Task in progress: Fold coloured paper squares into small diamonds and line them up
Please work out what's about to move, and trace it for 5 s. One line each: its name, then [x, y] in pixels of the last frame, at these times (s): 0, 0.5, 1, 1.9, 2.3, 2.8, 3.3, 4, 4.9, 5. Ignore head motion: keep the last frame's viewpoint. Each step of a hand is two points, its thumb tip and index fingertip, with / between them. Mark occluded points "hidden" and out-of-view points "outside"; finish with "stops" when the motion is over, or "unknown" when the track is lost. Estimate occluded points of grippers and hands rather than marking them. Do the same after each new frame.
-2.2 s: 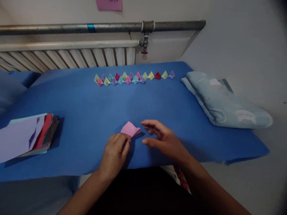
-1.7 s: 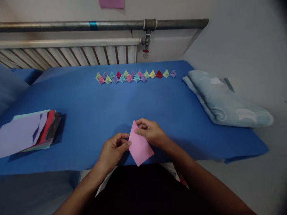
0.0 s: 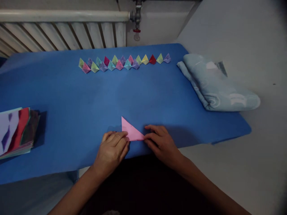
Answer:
pink folded paper: [131, 131] [131, 130] [131, 131] [129, 129] [130, 124] [133, 137] [136, 137] [133, 134] [130, 136] [129, 139]
left hand: [128, 141]/[130, 139] [127, 137]/[127, 138] [124, 138]/[131, 133] [122, 136]/[121, 128] [124, 131]/[125, 135] [124, 137]/[122, 143] [127, 138]/[125, 143] [129, 129]/[130, 120] [124, 127]/[126, 124] [128, 130]/[126, 132]
right hand: [147, 139]/[143, 139] [146, 136]/[146, 139] [148, 135]/[145, 135] [140, 135]/[138, 137] [142, 133]/[138, 133] [139, 123]/[135, 119] [137, 135]/[130, 118] [134, 126]/[129, 116] [139, 130]/[131, 133] [138, 132]/[130, 135]

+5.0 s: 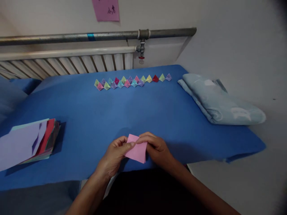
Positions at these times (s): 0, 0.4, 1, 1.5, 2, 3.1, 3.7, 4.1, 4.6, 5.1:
left hand: [136, 140]/[133, 142] [136, 141]/[132, 147] [135, 142]/[131, 148] [132, 141]/[126, 144] [132, 141]/[126, 145] [133, 142]/[129, 148] [128, 153]/[130, 148] [126, 147]/[126, 148] [126, 146]/[127, 143] [127, 149]/[136, 144]
right hand: [144, 142]/[138, 145] [140, 144]/[136, 136] [140, 142]/[137, 137] [140, 153]/[137, 139] [140, 151]/[137, 140] [143, 149]/[136, 149] [142, 147]/[139, 148] [143, 144]/[142, 146] [142, 142]/[143, 143] [145, 145]/[137, 143]

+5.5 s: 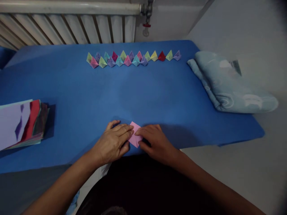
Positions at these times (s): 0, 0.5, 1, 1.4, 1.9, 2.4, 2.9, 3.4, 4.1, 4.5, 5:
left hand: [129, 140]/[136, 133] [131, 142]/[135, 133] [130, 140]/[131, 133] [127, 136]/[130, 133] [125, 137]/[129, 136] [128, 133]/[127, 133] [127, 131]/[125, 134] [125, 132]/[121, 134] [132, 135]/[133, 132] [131, 127]/[136, 125] [132, 130]/[125, 131]
right hand: [140, 140]/[135, 137] [136, 140]/[133, 136] [136, 137]/[133, 137] [136, 135]/[133, 135] [136, 134]/[133, 135] [134, 132]/[135, 135] [134, 130]/[136, 133] [135, 129]/[136, 133] [142, 129]/[141, 131] [154, 133]/[153, 135] [157, 132]/[156, 133]

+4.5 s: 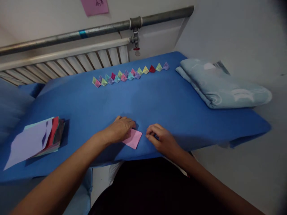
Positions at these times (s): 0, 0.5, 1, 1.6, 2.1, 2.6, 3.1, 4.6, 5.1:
pink folded paper: [133, 139] [130, 133] [132, 126] [131, 130] [134, 138] [133, 134] stops
left hand: [129, 132]/[134, 130] [128, 134]/[122, 135] [133, 131]/[132, 129] [127, 127]/[129, 127] [128, 142]/[132, 137] [126, 139]/[128, 138] [127, 135]/[126, 138] [128, 143]/[135, 137] [122, 148]/[132, 140]
right hand: [148, 135]/[147, 137] [148, 134]/[148, 134] [134, 129]/[134, 133] [136, 128]/[132, 128] [140, 140]/[135, 140] [141, 136]/[140, 137] [141, 134]/[142, 136] [141, 136]/[136, 134] [137, 147]/[132, 135]

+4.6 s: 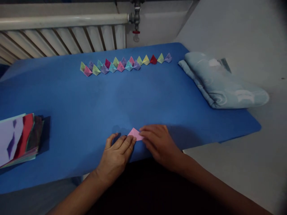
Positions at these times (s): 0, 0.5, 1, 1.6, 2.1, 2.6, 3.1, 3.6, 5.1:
pink folded paper: [135, 135] [132, 135] [132, 134] [138, 136] [139, 135] [137, 135] [131, 128] [137, 119] [130, 109]
left hand: [129, 147]/[137, 139] [122, 153]/[133, 143] [130, 152]/[137, 140] [135, 140]/[136, 134] [135, 139]/[136, 134] [134, 137]/[135, 130] [127, 130]/[128, 127] [134, 122]/[135, 120] [128, 108]/[127, 102]
right hand: [144, 139]/[138, 136] [138, 150]/[132, 136] [137, 151]/[131, 137] [156, 144]/[152, 133] [156, 143]/[152, 133] [157, 143]/[152, 133] [158, 143]/[153, 134] [138, 126]/[138, 122] [135, 113]/[129, 116]

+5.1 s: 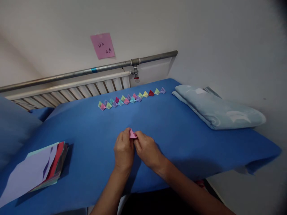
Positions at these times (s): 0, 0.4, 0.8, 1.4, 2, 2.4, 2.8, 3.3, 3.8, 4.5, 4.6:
pink folded paper: [133, 134] [133, 137] [135, 138] [139, 144] [137, 142] [136, 140] [136, 140] [137, 141] [133, 144] stops
left hand: [131, 134]/[131, 129] [131, 137]/[131, 131] [132, 140]/[133, 136] [133, 147]/[135, 143] [132, 143]/[133, 140] [134, 142]/[134, 141] [134, 144]/[133, 138] [130, 144]/[135, 139] [132, 145]/[133, 139] stops
right hand: [137, 138]/[133, 141] [137, 137]/[133, 139] [138, 137]/[133, 136] [141, 143]/[136, 135] [142, 140]/[136, 131] [144, 140]/[140, 136] [143, 141]/[138, 138] [144, 140]/[138, 139] [141, 146]/[134, 143] stops

